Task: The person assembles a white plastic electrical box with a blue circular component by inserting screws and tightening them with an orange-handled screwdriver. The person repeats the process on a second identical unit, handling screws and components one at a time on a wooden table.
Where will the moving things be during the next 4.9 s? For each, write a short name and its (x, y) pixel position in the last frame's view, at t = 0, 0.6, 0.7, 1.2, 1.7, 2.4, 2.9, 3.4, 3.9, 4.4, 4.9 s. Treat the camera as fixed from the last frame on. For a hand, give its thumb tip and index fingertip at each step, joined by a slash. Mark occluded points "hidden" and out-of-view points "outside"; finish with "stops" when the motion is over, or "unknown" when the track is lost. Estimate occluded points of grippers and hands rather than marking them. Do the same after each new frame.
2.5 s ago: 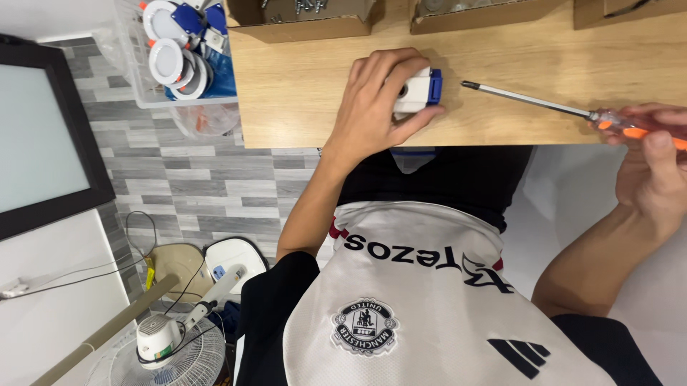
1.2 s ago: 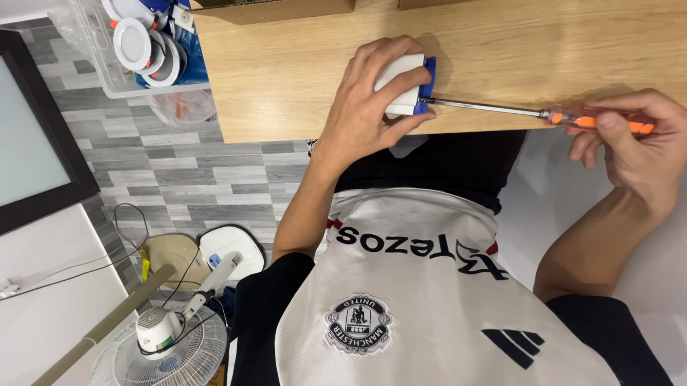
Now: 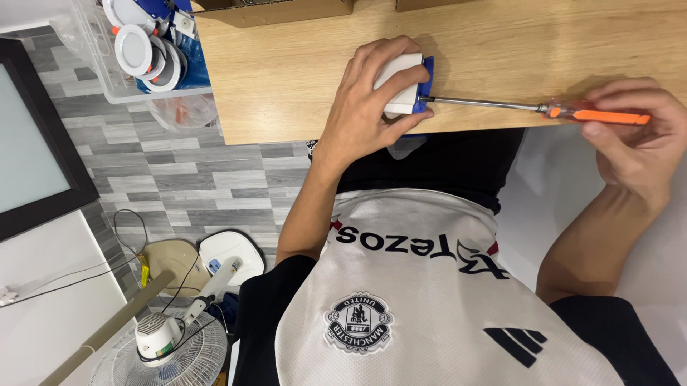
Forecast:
orange-handled screwdriver: (543, 108) (541, 113) (539, 114) (542, 112) (542, 115) (544, 114) (543, 115) (542, 117) (544, 118) (543, 120) (556, 121)
left hand: (437, 113)/(427, 83) (435, 113)/(426, 84) (435, 114)/(426, 84) (438, 113)/(428, 83) (438, 113)/(428, 82) (438, 112)/(428, 81) (438, 114)/(428, 82) (418, 110)/(427, 83) (422, 105)/(427, 83) (424, 105)/(428, 84) (435, 109)/(431, 99)
right hand: (589, 127)/(604, 101) (567, 134)/(605, 94) (598, 112)/(588, 101) (586, 123)/(595, 106) (577, 131)/(603, 110) (574, 141)/(606, 105) (573, 127)/(602, 103) (572, 126)/(604, 100) (586, 127)/(608, 110) (571, 137)/(592, 120) (584, 142)/(611, 140)

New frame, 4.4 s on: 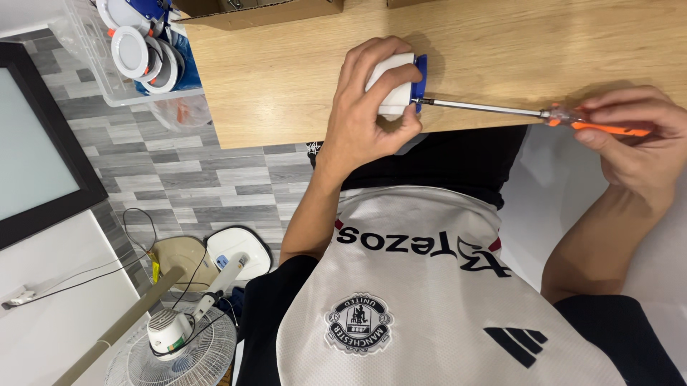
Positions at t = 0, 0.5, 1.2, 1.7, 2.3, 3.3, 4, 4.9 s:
orange-handled screwdriver: (545, 115) (559, 114) (588, 105) (576, 110) (565, 112) (548, 117) stops
left hand: (417, 105)/(420, 82) (429, 108)/(425, 98) (352, 49)/(334, 51) (435, 113)/(417, 59) (435, 110)/(425, 96) (430, 109)/(440, 94) stops
right hand: (575, 132)/(597, 114) (589, 137)/(617, 134) (635, 128)/(660, 101) (667, 118)/(643, 100) (652, 126)/(636, 98) (588, 128)/(615, 107) (582, 132)/(609, 112) (616, 104)/(590, 98)

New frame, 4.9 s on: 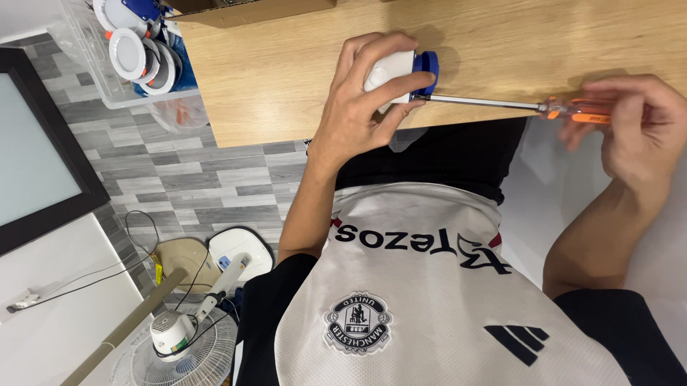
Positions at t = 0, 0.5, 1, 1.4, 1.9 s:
right hand: (615, 91)/(588, 87) (597, 100)/(597, 78) (587, 124)/(609, 88) (589, 113)/(611, 89) (595, 92)/(582, 92)

